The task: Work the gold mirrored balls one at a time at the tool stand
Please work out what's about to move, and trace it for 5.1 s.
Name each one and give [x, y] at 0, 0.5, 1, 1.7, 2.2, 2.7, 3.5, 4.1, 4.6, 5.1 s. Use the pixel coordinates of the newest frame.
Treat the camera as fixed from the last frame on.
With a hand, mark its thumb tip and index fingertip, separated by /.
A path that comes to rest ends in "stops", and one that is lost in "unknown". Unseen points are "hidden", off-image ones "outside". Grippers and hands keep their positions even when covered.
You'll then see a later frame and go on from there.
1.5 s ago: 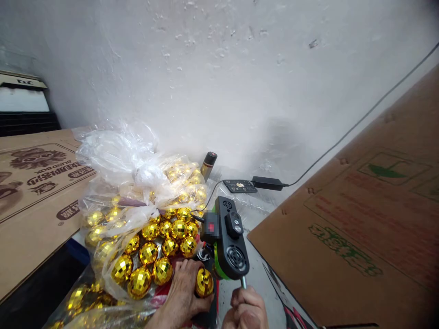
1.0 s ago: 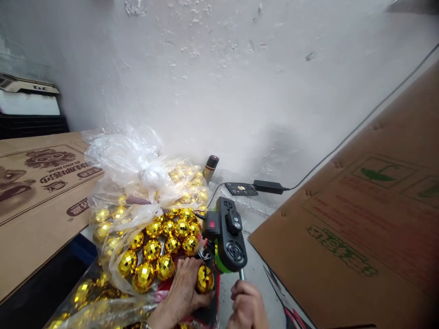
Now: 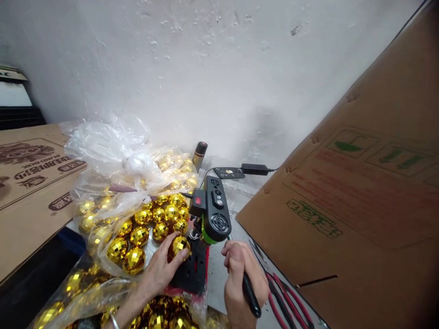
gold mirrored ball: [180, 248] [186, 253] [192, 259] [193, 260] [193, 260] [195, 258] hidden hidden hidden hidden
gold mirrored ball: [134, 260] [134, 260] [134, 260] [134, 260] [134, 260] [134, 260] [137, 262] [173, 253] [187, 254] [193, 259]
drill press lever with black grip: [247, 288] [250, 287] [247, 287] [232, 282] [230, 282] [223, 281] [241, 288] [251, 286] [249, 287] [249, 279]
left hand: [181, 247]/[180, 234] [186, 262]/[188, 240] [193, 267]/[194, 248] [191, 268]/[193, 250] [193, 268]/[194, 249] [196, 270]/[196, 248] [139, 289]/[138, 263] [175, 250]/[172, 242] [186, 263]/[187, 244] [191, 270]/[195, 250]
right hand: [235, 246]/[222, 263] [234, 245]/[224, 261] [233, 249]/[222, 265] [227, 268]/[213, 277] [226, 269]/[214, 280] [219, 272]/[206, 282] [232, 252]/[223, 281] [238, 242]/[223, 263] [234, 248]/[224, 265] [235, 247]/[225, 264]

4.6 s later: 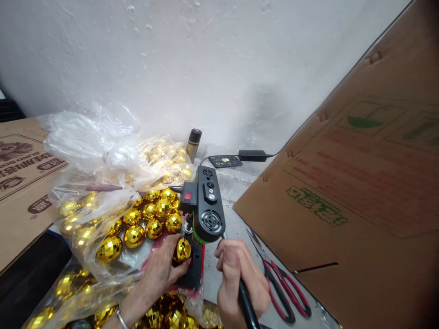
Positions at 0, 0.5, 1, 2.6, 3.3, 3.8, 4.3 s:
gold mirrored ball: [134, 237] [134, 237] [134, 237] [134, 237] [134, 237] [140, 237] [169, 254]
drill press lever with black grip: [244, 294] [243, 285] [226, 282] hidden [233, 296] [231, 300] [234, 301]
left hand: [182, 257]/[183, 238] [187, 263]/[191, 243] [188, 263]/[191, 245] [192, 262]/[192, 244] [161, 277]/[158, 250] [150, 240]/[143, 224] [175, 254]/[171, 240]
right hand: [227, 249]/[215, 269] [228, 247]/[216, 268] [221, 267]/[207, 278] unknown

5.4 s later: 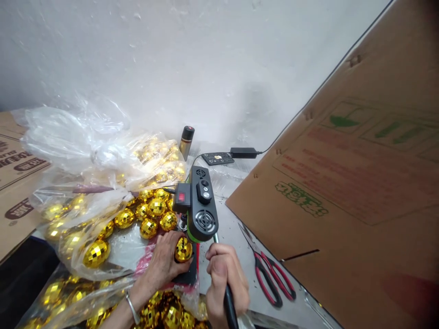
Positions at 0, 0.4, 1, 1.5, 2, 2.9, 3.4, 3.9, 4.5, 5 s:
gold mirrored ball: [182, 249] [183, 250] [182, 250] [181, 250] [182, 249] [167, 325] hidden hidden hidden hidden
gold mirrored ball: [149, 228] [149, 228] [149, 228] [149, 228] [149, 228] [149, 228] [149, 228] [151, 248] [178, 247] [183, 250]
drill press lever with black grip: [227, 293] [222, 290] [221, 291] [219, 292] [219, 292] [235, 288] [230, 290] stops
left hand: [186, 257]/[185, 241] [185, 257]/[185, 240] [185, 258]/[185, 240] [183, 257]/[184, 240] [185, 256]/[185, 239] outside/[172, 293] [146, 232]/[141, 220] [155, 247]/[154, 231] [179, 255]/[181, 235] [186, 257]/[186, 240]
right hand: [217, 258]/[205, 276] [216, 262]/[201, 276] [217, 265]/[201, 275] [214, 266]/[199, 275] [218, 265]/[201, 276] [221, 244]/[211, 269] [219, 248]/[207, 268] [218, 249]/[207, 268] [218, 252]/[206, 269] [218, 257]/[208, 276]

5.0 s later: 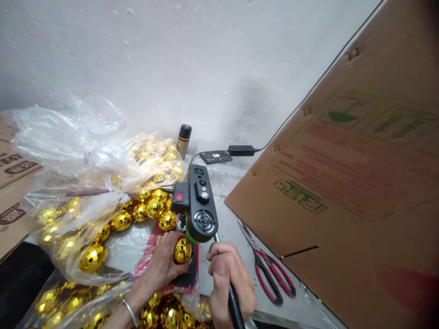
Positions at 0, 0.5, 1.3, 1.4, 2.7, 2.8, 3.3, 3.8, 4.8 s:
gold mirrored ball: [182, 250] [182, 251] [182, 251] [182, 251] [176, 272] [174, 286] hidden hidden hidden
gold mirrored ball: [155, 208] [155, 208] [155, 208] [155, 208] [155, 208] [155, 208] [154, 210] [170, 246] [181, 250]
drill press lever with black grip: [230, 293] [222, 288] [220, 289] [220, 289] [234, 289] [230, 291] [228, 292] [229, 295] [221, 290]
left hand: [185, 257]/[185, 240] [182, 259]/[185, 243] [182, 259]/[185, 243] [182, 258]/[185, 243] [180, 284]/[177, 250] [170, 269]/[165, 240] [160, 208]/[155, 199] [175, 246]/[170, 232] [185, 257]/[183, 241]
right hand: [217, 258]/[207, 279] [215, 265]/[201, 278] [216, 268]/[200, 277] [216, 267]/[200, 278] [222, 247]/[207, 267] [220, 249]/[204, 267] [218, 251]/[203, 270] [215, 253]/[203, 269] [213, 265]/[201, 277]

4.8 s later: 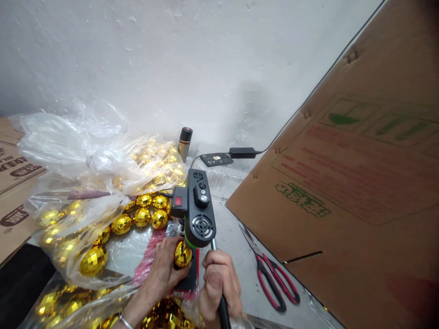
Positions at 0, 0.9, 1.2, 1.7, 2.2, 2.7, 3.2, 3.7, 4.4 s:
gold mirrored ball: [159, 219] [159, 219] [159, 219] [159, 219] [159, 219] [155, 222] [160, 239] [175, 252] [175, 253]
drill press lever with black grip: [221, 296] [221, 297] [220, 295] [211, 294] [242, 291] [228, 298] [242, 292] [239, 297] [238, 298]
left hand: [186, 261]/[184, 245] [185, 261]/[183, 246] [184, 262]/[184, 247] [185, 262]/[186, 243] [183, 269]/[183, 245] [163, 227]/[160, 215] [167, 229]/[167, 224] [180, 253]/[176, 237] [176, 259]/[175, 238]
right hand: [213, 270]/[201, 282] [217, 272]/[200, 284] [217, 271]/[200, 281] [211, 274]/[196, 284] [222, 247]/[208, 268] [218, 257]/[203, 280] [225, 241]/[210, 270] [222, 247]/[207, 268] [223, 250]/[208, 270]

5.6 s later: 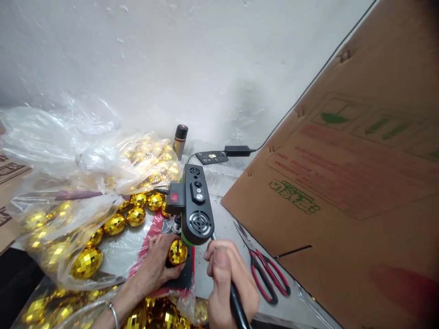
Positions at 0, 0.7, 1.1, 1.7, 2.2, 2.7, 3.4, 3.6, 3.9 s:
gold mirrored ball: [177, 252] [178, 252] [178, 252] [178, 252] [179, 251] [171, 267] hidden hidden hidden
gold mirrored ball: [86, 263] [86, 263] [86, 263] [86, 263] [86, 263] [86, 263] [109, 253] [140, 243] [163, 259]
drill press lever with black grip: [232, 293] [217, 284] [216, 282] [215, 284] [210, 286] [236, 287] [223, 296] stops
left hand: [178, 261]/[180, 242] [178, 266]/[180, 245] [178, 266]/[182, 245] [178, 265]/[180, 247] [179, 264]/[182, 243] [180, 286]/[176, 247] [120, 249]/[115, 234] [143, 238]/[145, 225] [168, 265]/[168, 243]
right hand: [221, 248]/[203, 271] [215, 266]/[199, 284] [216, 266]/[198, 284] [213, 266]/[198, 282] [210, 270]/[193, 280] [220, 241]/[212, 274] [215, 252]/[203, 280] [216, 252]/[203, 282] [212, 256]/[198, 275]

